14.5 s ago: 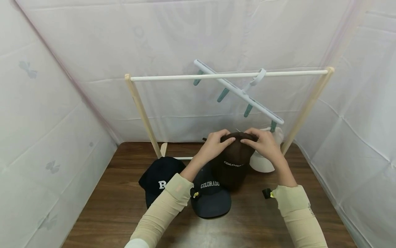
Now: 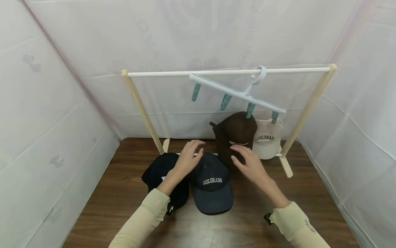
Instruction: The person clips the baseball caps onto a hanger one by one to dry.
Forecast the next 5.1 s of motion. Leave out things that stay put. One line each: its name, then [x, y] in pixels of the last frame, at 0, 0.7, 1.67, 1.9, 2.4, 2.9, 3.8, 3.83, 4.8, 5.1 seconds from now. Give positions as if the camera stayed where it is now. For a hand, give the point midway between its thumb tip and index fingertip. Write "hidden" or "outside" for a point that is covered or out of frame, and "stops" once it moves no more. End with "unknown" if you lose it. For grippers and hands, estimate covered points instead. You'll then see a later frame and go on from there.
gray-blue COLORADO baseball cap: [212, 183] [209, 184] [210, 185] [210, 184] [210, 186] [209, 190] [208, 190] stops

